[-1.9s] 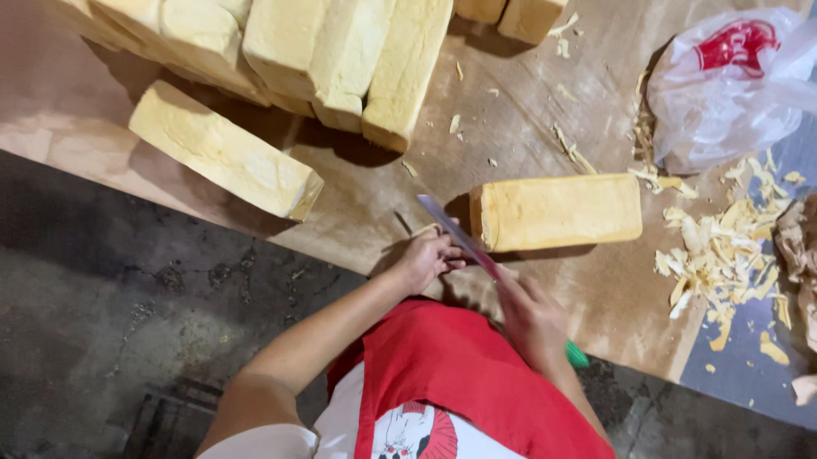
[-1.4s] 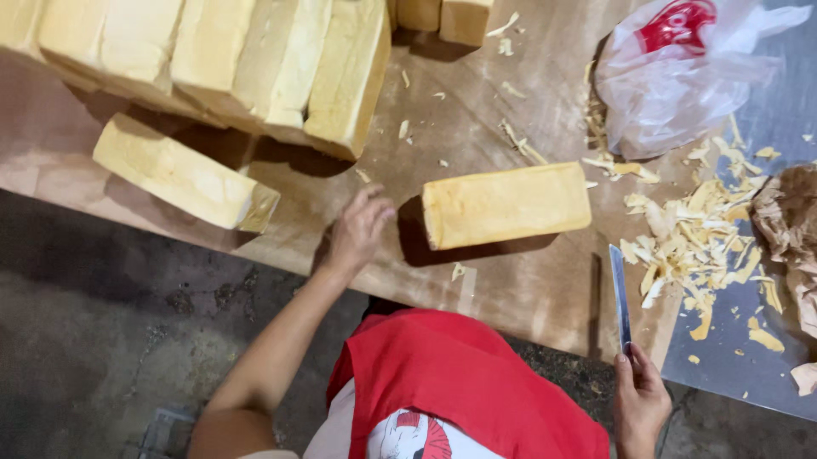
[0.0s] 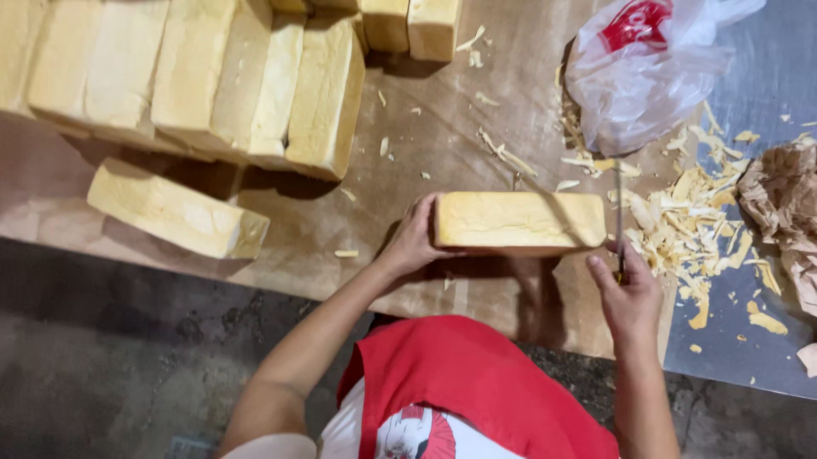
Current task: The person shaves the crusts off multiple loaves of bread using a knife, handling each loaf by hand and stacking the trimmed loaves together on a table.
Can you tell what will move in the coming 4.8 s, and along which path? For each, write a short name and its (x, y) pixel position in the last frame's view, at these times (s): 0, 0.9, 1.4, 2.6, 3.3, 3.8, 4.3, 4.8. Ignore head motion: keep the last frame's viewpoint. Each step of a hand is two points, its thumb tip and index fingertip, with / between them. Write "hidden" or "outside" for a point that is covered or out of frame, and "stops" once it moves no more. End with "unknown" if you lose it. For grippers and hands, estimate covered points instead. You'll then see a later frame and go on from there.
long knife with yellow-green handle: (620, 242) (481, 272) (487, 266) (642, 256) (666, 292) (645, 251) (522, 257) (530, 280)
golden bread loaf: (520, 222) (515, 221) (503, 222) (525, 252) (513, 238) (573, 247) (540, 213) (516, 199)
left hand: (463, 254)/(441, 192) (456, 253)/(443, 199) (440, 252)/(431, 224) (458, 216)/(444, 184) (470, 285)/(466, 255) (508, 260)/(544, 246) (456, 256)/(463, 237) (454, 252)/(463, 232)
right hand: (592, 264)/(600, 247) (493, 296)/(496, 276) (496, 287)/(503, 267) (615, 255)/(618, 240) (650, 321)/(661, 302) (620, 291)/(614, 267) (536, 273)/(538, 253) (538, 287)/(532, 270)

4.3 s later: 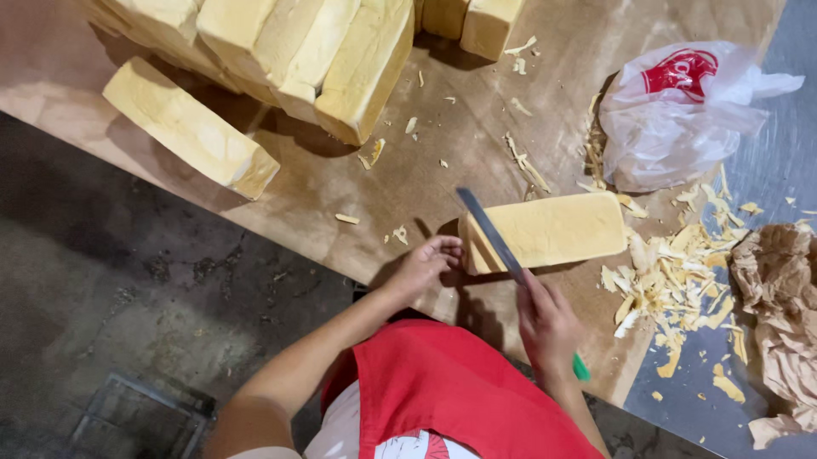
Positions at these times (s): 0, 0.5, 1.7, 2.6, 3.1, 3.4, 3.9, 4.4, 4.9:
long knife with yellow-green handle: (516, 272) (517, 295) (562, 303) (554, 296) (636, 302) (678, 251) (494, 337) (511, 295) (527, 254)
golden bread loaf: (544, 233) (523, 215) (546, 234) (541, 233) (541, 231) (546, 223) (495, 91) (274, 146) (398, 207)
left hand: (448, 260)/(460, 244) (448, 256)/(461, 240) (483, 228)/(496, 216) (491, 214)/(483, 200) (450, 241)/(430, 169) (488, 204)/(463, 146) (481, 171)/(528, 34) (211, 168)/(205, 51) (324, 253)/(314, 190)
right hand: (525, 291)/(532, 272) (523, 304)/(522, 287) (568, 324)/(574, 309) (562, 318)/(565, 301) (631, 298)/(641, 284) (645, 265)/(643, 248) (459, 331)/(454, 321) (472, 240)/(468, 238) (528, 278)/(535, 272)

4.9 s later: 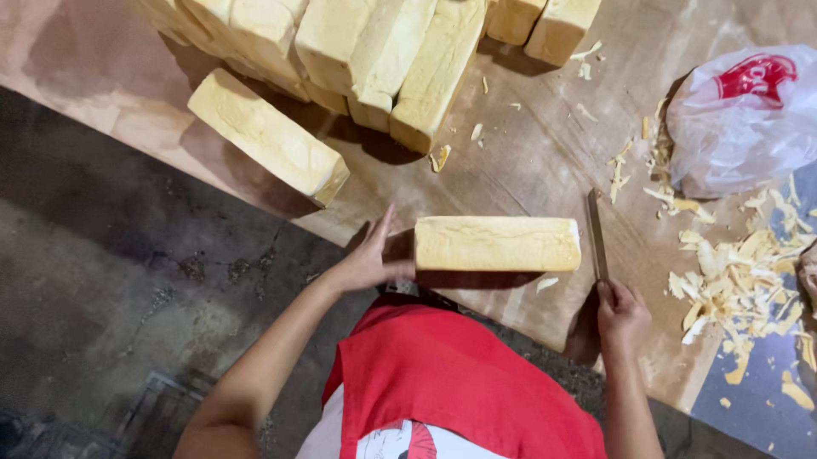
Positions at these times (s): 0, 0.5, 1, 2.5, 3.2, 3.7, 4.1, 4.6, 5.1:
long knife with yellow-green handle: (601, 261) (616, 269) (657, 326) hidden hidden hidden hidden hidden hidden
golden bread loaf: (497, 244) (497, 244) (497, 244) (186, 139) outside outside outside outside outside
golden bread loaf: (268, 138) (268, 138) (268, 138) (145, 205) outside outside outside outside outside
left hand: (411, 273)/(388, 208) (393, 225)/(398, 213) (451, 271)/(435, 276) (16, 204)/(74, 173) outside outside outside outside outside
right hand: (604, 285)/(611, 279) (619, 300)/(616, 296) (656, 335)/(654, 326) (279, 163)/(273, 106) outside/(27, 36) outside outside outside outside

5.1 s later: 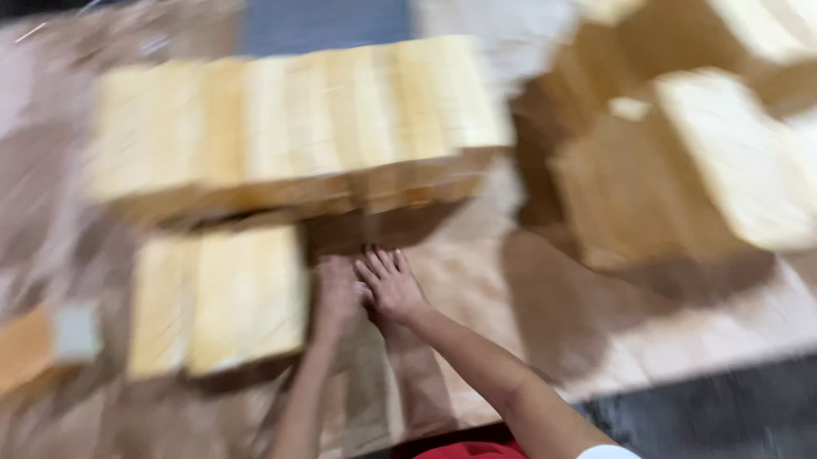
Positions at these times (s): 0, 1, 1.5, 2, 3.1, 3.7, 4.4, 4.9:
left hand: (358, 286)/(342, 262) outside outside outside outside outside outside outside
right hand: (376, 301)/(369, 279) outside outside outside outside outside outside outside

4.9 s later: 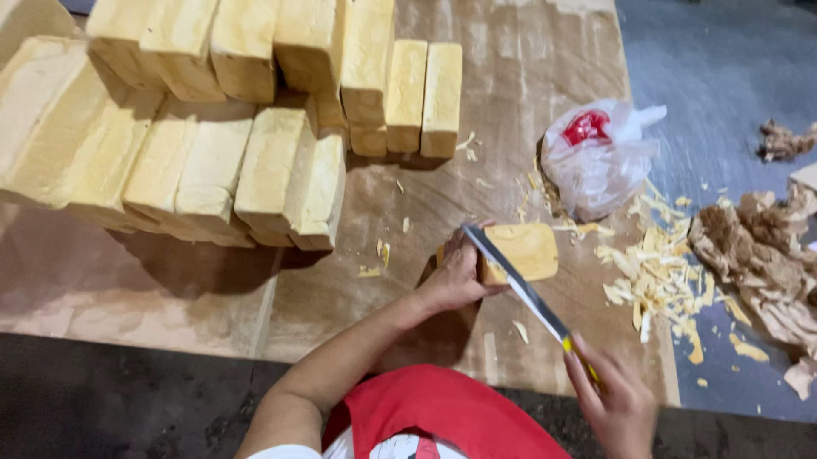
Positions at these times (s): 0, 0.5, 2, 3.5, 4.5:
long knife with yellow-green handle: (534, 302) (508, 280) (480, 301) (514, 287) (456, 320)
pale golden bread loaf: (511, 254) (509, 256) (498, 242) (482, 272) (476, 263)
left hand: (509, 288)/(490, 220) (508, 288)/(478, 215) (501, 288)/(483, 204) (427, 298)/(410, 279) (385, 316)/(381, 291)
right hand: (570, 358)/(579, 336) (546, 334)/(556, 311) (527, 339)/(529, 321) (535, 332)/(544, 312) (491, 355)/(488, 334)

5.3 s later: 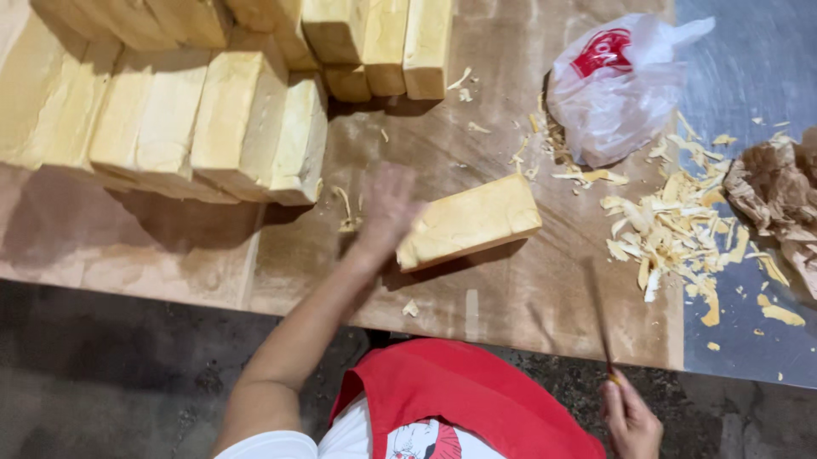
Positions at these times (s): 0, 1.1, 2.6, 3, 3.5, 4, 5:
long knife with yellow-green handle: (606, 351) (494, 243) (555, 225) (479, 271) (463, 293) (531, 267) (474, 265)
pale golden bread loaf: (467, 223) (472, 248) (471, 250) (469, 262) (491, 247) (494, 249) (502, 227)
left hand: (429, 204)/(409, 164) (467, 291)/(446, 201) (438, 302)/(477, 219) (465, 308)/(453, 221) (479, 277)/(482, 205) (432, 255)/(434, 222) (421, 251)/(426, 240)
right hand: (608, 386)/(613, 368) (515, 300)/(528, 273) (523, 264)/(519, 244) (505, 327)/(516, 303) (495, 332)/(496, 310) (536, 307)/(543, 289) (486, 293)/(490, 274)

